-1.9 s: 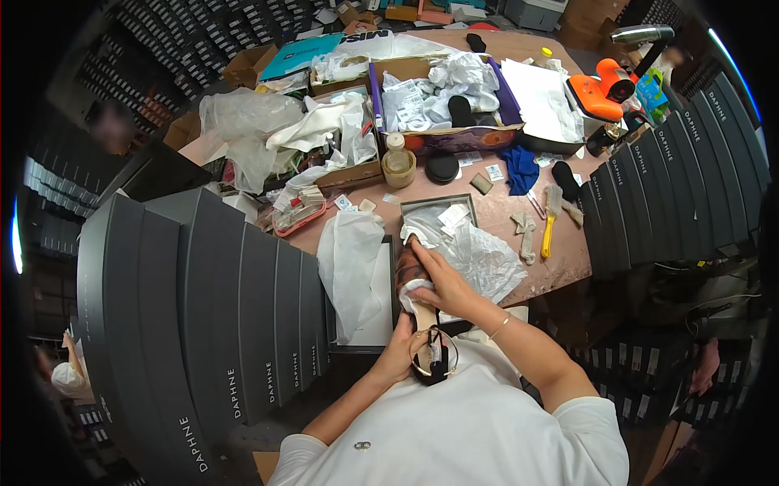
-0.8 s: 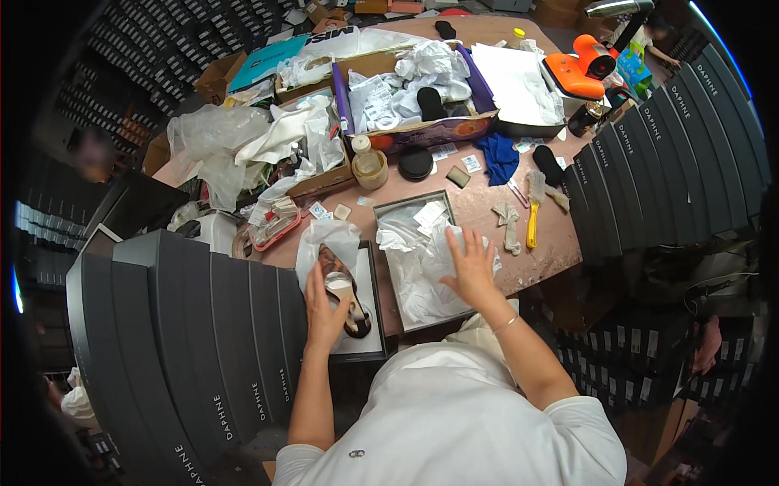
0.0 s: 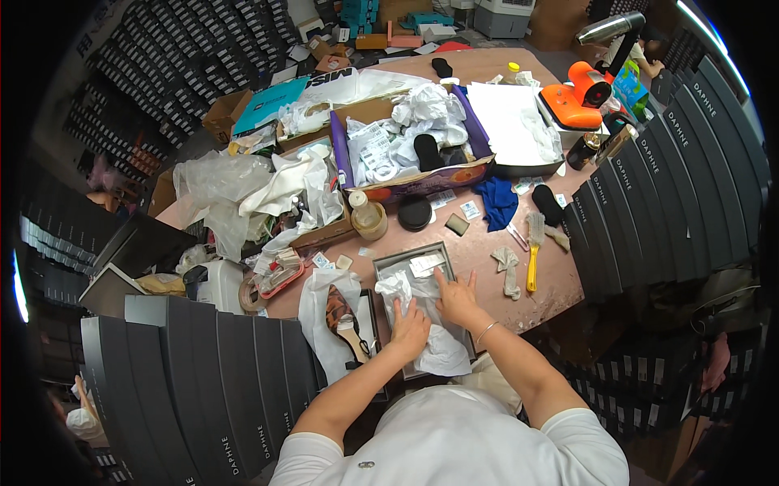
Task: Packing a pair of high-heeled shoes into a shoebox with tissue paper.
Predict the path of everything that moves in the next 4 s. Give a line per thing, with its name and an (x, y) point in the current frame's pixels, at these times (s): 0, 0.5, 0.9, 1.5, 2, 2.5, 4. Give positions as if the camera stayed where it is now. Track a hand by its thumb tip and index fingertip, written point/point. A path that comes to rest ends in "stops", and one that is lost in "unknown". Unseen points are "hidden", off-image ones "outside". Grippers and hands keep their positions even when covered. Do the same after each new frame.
leopard-print high-heeled shoe: hidden hidden hidden (420, 327) (417, 314) (404, 361) (386, 340)
white fabric dust bag: (425, 298) (441, 284) (382, 292) (399, 356) (384, 363) (402, 403) (423, 353)
white shoe toe insert: hidden hidden hidden hidden (402, 293) hidden (374, 327)
left hand: (422, 341)/(425, 320) (426, 346)/(439, 313) (383, 337)/(408, 328) (371, 360)/(381, 354) (388, 363)/(389, 356) (399, 368)/(408, 359) (373, 342)/(381, 327)
right hand: (438, 301)/(440, 276) (473, 282)/(459, 272) (412, 306)/(419, 273) (423, 358)/(415, 319) (451, 336)/(458, 321) (406, 354)/(394, 339) (411, 338)/(401, 319)

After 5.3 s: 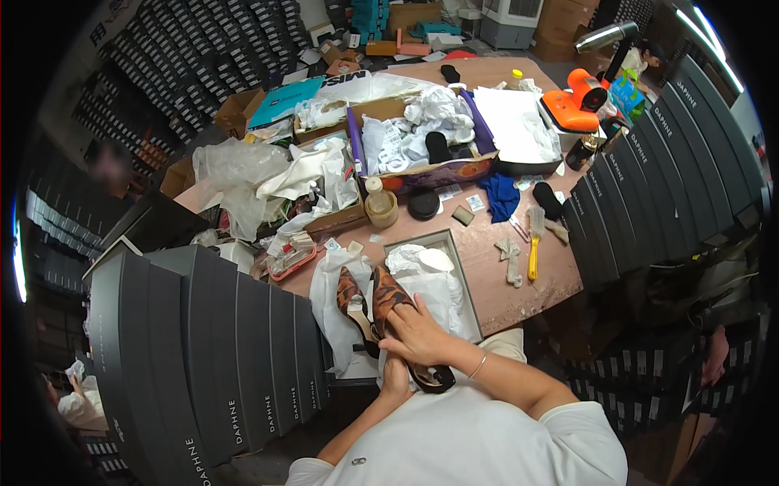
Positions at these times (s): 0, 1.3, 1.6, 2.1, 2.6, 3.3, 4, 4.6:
leopard-print high-heeled shoe: (402, 322) (400, 351) (406, 350) (405, 355) (401, 350) (400, 327) stops
white fabric dust bag: (441, 301) (420, 300) (420, 301) (418, 297) (409, 308) (433, 305) (426, 287) (430, 295)
white shoe toe insert: (436, 259) (436, 259) (436, 259) (436, 259) (436, 259) (440, 248) (423, 279) (399, 321)
left hand: (395, 337)/(407, 325) (381, 302)/(379, 284) (375, 299)/(381, 289) (379, 305)/(381, 287) (378, 318)/(376, 302) (399, 339)/(400, 324) (382, 324)/(403, 312) (373, 325)/(406, 316)
right hand: (381, 341)/(389, 312) (398, 398)/(392, 364) (373, 343)/(377, 345) (388, 387)/(383, 365) (401, 365)/(389, 365) (450, 258)/(447, 253) (408, 320)/(413, 313) (412, 347)/(416, 341)

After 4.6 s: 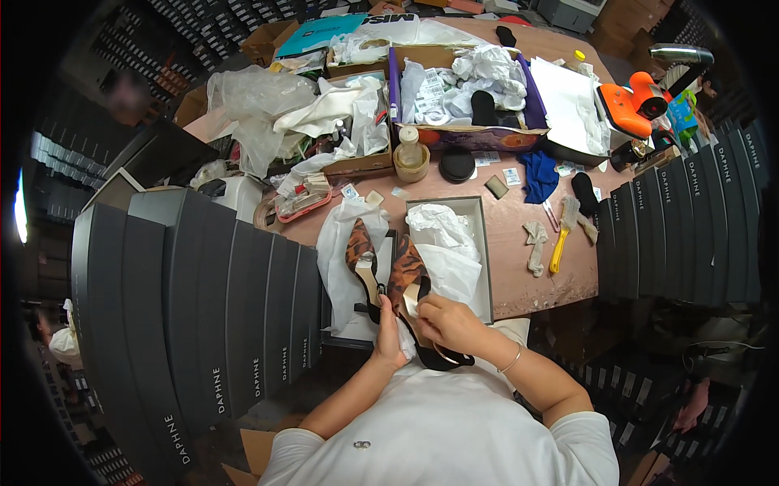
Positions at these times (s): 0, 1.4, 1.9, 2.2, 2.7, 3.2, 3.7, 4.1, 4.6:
leopard-print high-heeled shoe: (417, 304) (380, 286) (474, 256) stops
white fabric dust bag: (450, 272) (416, 250) (443, 240) stops
crumpled white tissue paper: (437, 224) (459, 197) (436, 207) (436, 233) (500, 236) (408, 318) (399, 281) (425, 314) (433, 306)
white shoe toe insert: (411, 295) (372, 273) hidden hidden hidden hidden hidden hidden hidden
left hand: (380, 292)/(417, 286) (380, 283)/(389, 276) (455, 251)/(451, 231) (436, 256)/(436, 238) (429, 325)/(423, 324) (363, 246)/(402, 242) (438, 314)/(431, 281) (425, 337)/(437, 311) (418, 310)/(423, 294)
right hand: (419, 323)/(425, 318) (479, 232)/(484, 204) (481, 267)/(496, 209) (467, 246)/(468, 213) (522, 241)/(522, 229) (441, 347)/(432, 335) (440, 304)/(445, 292) (440, 292)/(432, 264) (460, 309)/(455, 273)

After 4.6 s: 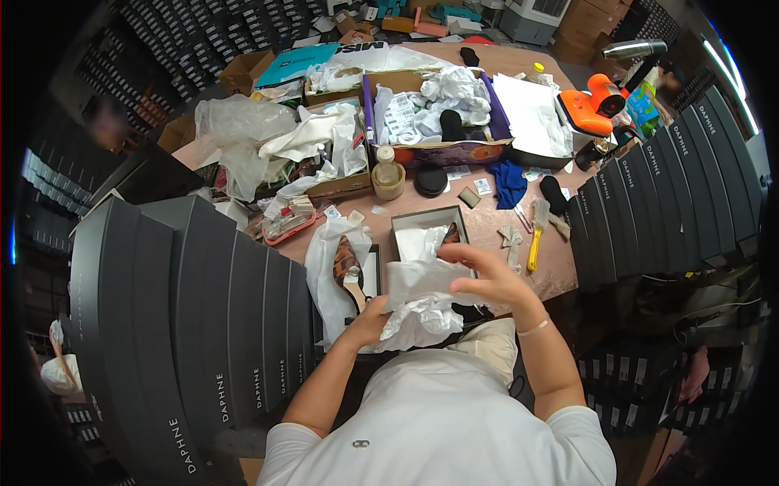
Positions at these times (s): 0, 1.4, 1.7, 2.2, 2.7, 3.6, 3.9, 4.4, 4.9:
leopard-print high-heeled shoe: (452, 241) (452, 241) (452, 241) (452, 241) (452, 241) (449, 279) (447, 283) (437, 269) (436, 255)
crumpled white tissue paper: (421, 304) (407, 308) (411, 300) (407, 302) (474, 306) (440, 265) (439, 274) (432, 257) (429, 247)
left hand: (407, 314)/(410, 300) (392, 302)/(409, 298) (398, 297)/(407, 289) (394, 308)/(390, 294) (440, 283)/(439, 276) (443, 284)/(447, 270) (448, 295)/(445, 274) (429, 286)/(437, 276) (422, 261)/(440, 267)
right hand: (447, 304)/(438, 273) (433, 306)/(411, 290) (430, 305)/(421, 274) (427, 308)/(425, 283) (466, 315)/(473, 290) (444, 266)/(442, 247) (441, 275)/(444, 255) (443, 251)/(450, 210) (457, 327)/(456, 294)

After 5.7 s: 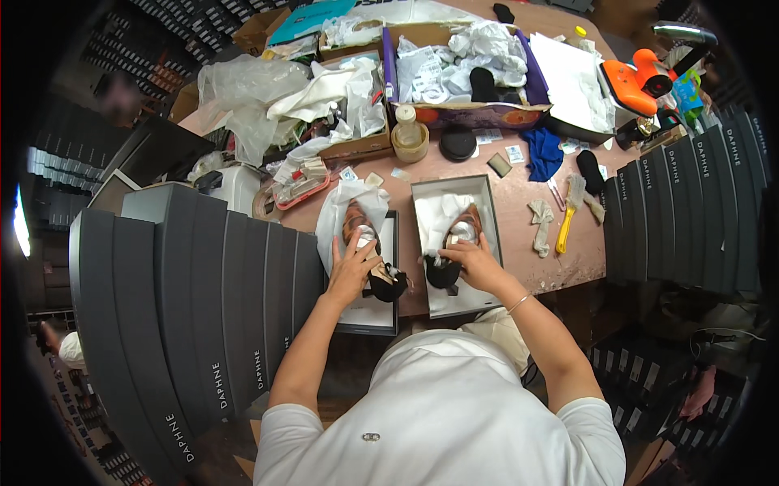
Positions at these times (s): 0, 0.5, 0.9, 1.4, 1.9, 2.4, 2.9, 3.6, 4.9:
leopard-print high-heeled shoe: (369, 253) (401, 245) (415, 283) (399, 282) (367, 262) stops
leopard-print high-heeled shoe: (455, 245) (462, 237) (463, 280) (459, 269) (397, 273) (465, 262) (567, 273) (472, 307) (492, 261)
white fabric dust bag: (438, 219) (438, 219) (438, 219) (438, 219) (438, 219) (438, 219) (510, 223) (414, 295) (507, 276)
crumpled white tissue paper: (460, 233) hidden hidden hidden (384, 262) hidden hidden hidden hidden
left hand: (362, 271)/(378, 258) (408, 281)/(417, 267) (416, 273)/(433, 265) (398, 271)/(402, 269) (372, 262)/(389, 254) (447, 259)/(440, 224) (461, 189)/(457, 190) (386, 288)/(381, 256) (483, 319)/(496, 317)
right hand: (457, 266)/(446, 249) (461, 265)/(458, 268) (467, 258)/(445, 265) (460, 256)/(450, 267) (442, 293)/(434, 269) (460, 338)/(463, 279) (590, 315)/(552, 287) (494, 331)/(467, 295) (494, 263)/(484, 236)

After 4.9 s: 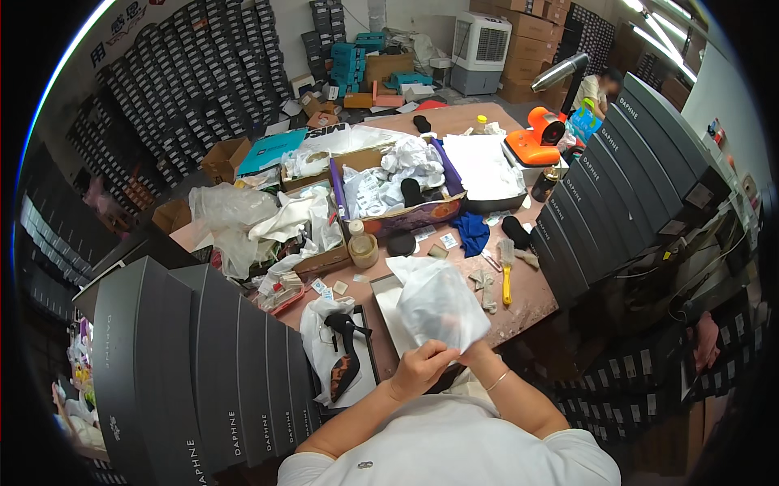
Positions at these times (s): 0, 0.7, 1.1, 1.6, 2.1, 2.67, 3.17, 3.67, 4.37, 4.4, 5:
leopard-print high-heeled shoe: (344, 352) (344, 352) (344, 352) (344, 352) (344, 352) (344, 352) (344, 338) (391, 360) (414, 321) (407, 324) (403, 352)
leopard-print high-heeled shoe: (441, 318) (441, 320) (324, 315) (464, 354) (467, 305) hidden hidden hidden hidden hidden hidden
white fabric dust bag: (319, 340) (319, 340) (319, 340) (319, 340) (319, 340) (319, 340) (319, 340) (319, 340) (350, 292) (347, 295) (357, 309)
white fabric dust bag: (438, 304) (437, 314) (325, 303) (462, 338) (465, 296) (390, 325) (390, 325) (390, 325) hidden hidden hidden
white tissue paper sheet: hidden hidden (410, 302) (410, 302) (415, 275) (399, 305) (389, 294) stops
left hand: (444, 357)/(452, 349) (429, 386)/(416, 357) (348, 338)/(344, 330) (441, 362)/(445, 324) (384, 287)/(384, 282) (415, 346)/(417, 340) (360, 370)/(350, 366) (394, 376)/(400, 372) (346, 305)/(338, 307) (350, 313)/(341, 315) (364, 336)/(362, 326)
right hand: (441, 317)/(428, 302) (420, 324)/(423, 288) (412, 383)/(403, 354) (474, 347)/(461, 346) (458, 329)/(451, 323) (426, 360)/(427, 336) (409, 344)/(409, 314) (423, 387)/(408, 367) (478, 335)/(427, 334) (471, 334)/(419, 338) (459, 341)/(413, 345)

